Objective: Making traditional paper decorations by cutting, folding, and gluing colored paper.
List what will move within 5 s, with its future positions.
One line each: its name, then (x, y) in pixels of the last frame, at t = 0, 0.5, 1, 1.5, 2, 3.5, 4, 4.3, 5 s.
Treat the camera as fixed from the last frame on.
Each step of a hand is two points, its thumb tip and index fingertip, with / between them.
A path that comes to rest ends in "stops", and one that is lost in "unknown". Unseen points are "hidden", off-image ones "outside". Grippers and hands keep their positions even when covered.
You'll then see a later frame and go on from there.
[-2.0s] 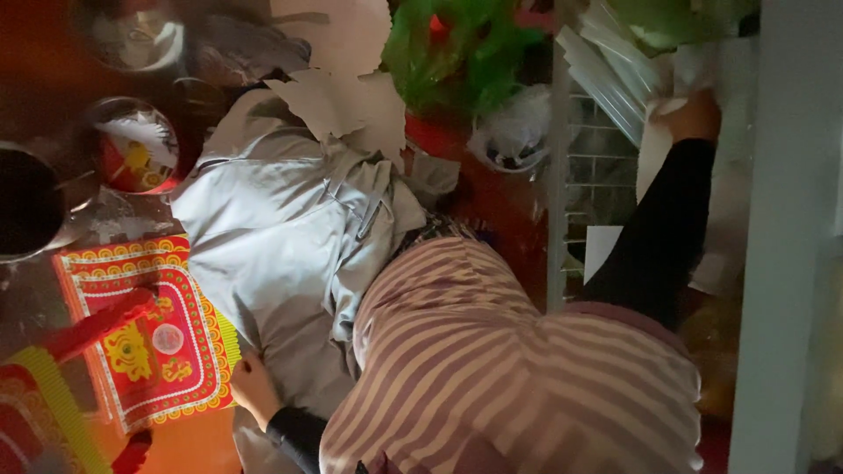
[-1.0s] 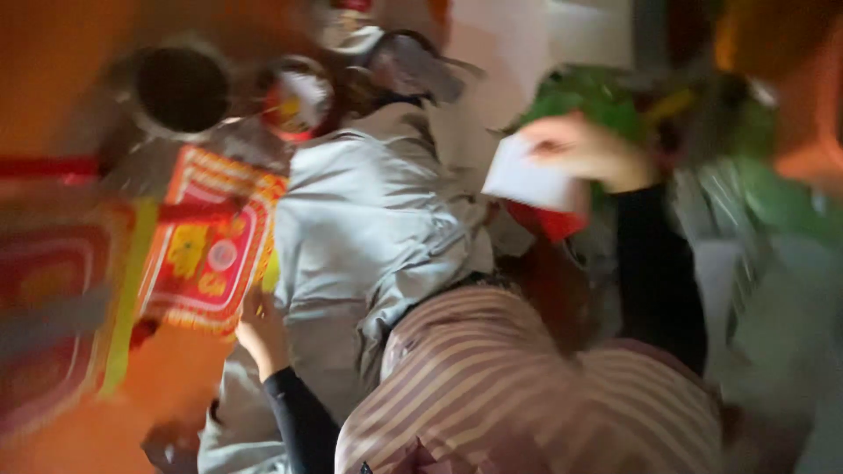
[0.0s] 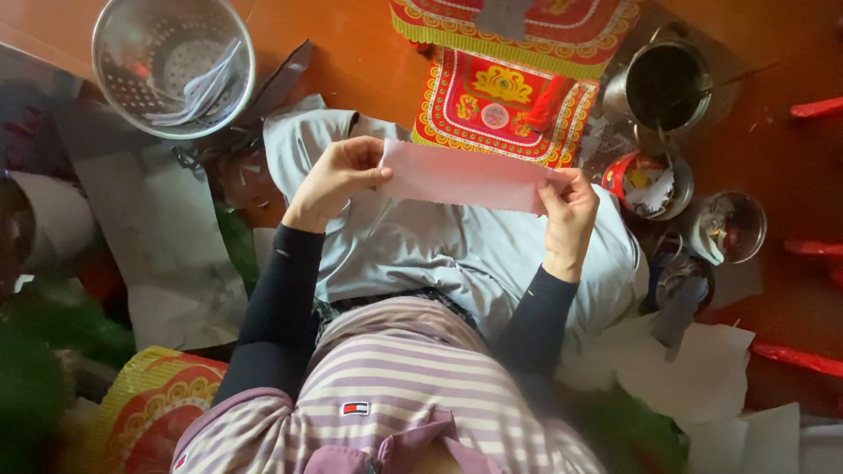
red paper strip with white back: (466, 178) (466, 184) (476, 206) (456, 210) (460, 200) (462, 210) (460, 216) (453, 219) (475, 203)
left hand: (389, 171)/(395, 156) (379, 164)/(389, 157) (365, 202)/(368, 213) (470, 192)/(483, 195) (477, 198)/(480, 207) (470, 193)/(475, 213) (472, 201)/(474, 223) (472, 201)/(471, 223) (475, 195)/(478, 214)
right hand: (542, 179)/(550, 174) (550, 191)/(549, 184) (571, 207)/(568, 207) (524, 203)/(519, 204) (514, 186)/(505, 176) (483, 176)/(479, 182) (499, 169)/(498, 170) (514, 170)/(515, 168) (501, 177)/(497, 180)

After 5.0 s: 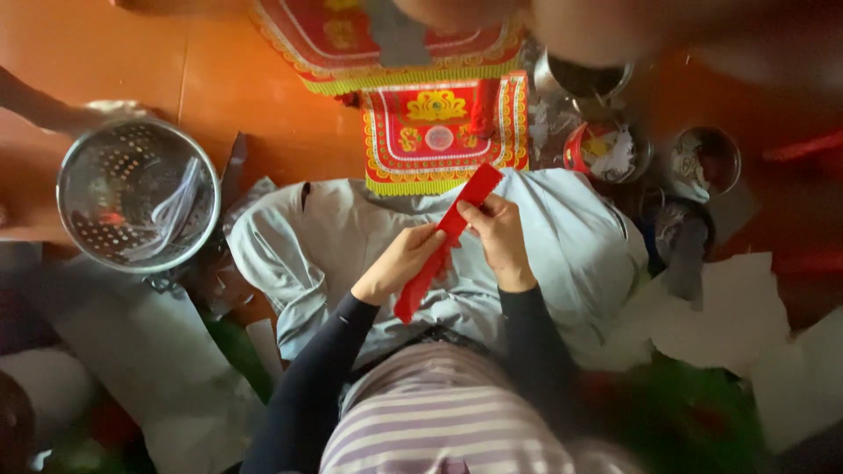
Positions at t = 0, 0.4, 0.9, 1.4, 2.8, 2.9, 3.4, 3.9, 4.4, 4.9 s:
red paper strip with white back: (448, 237) (459, 219) (487, 197) (489, 189) (388, 205) (383, 207) (340, 160) (318, 173) (317, 170) (323, 163)
gold-handled scissors: (663, 216) (663, 216) (663, 216) hidden (676, 208) (685, 198) (530, 233) (394, 299) (392, 298) (412, 278)
left hand: (444, 232)/(455, 247) (440, 231)/(451, 249) (440, 232)/(452, 253) (421, 239)/(424, 253) (367, 187)/(388, 171) (366, 186)/(385, 166) (306, 139)/(324, 127) (290, 152)/(298, 147) (294, 150)/(311, 135) (310, 149)/(326, 150)
right hand: (462, 203)/(460, 206) (457, 198)/(457, 201) (462, 197)/(462, 200) (471, 183)/(466, 186) (632, 191)/(640, 186) (644, 194)/(655, 185) (524, 257)/(508, 241) (458, 279)/(400, 281) (434, 285)/(404, 285) (412, 283)/(399, 273)

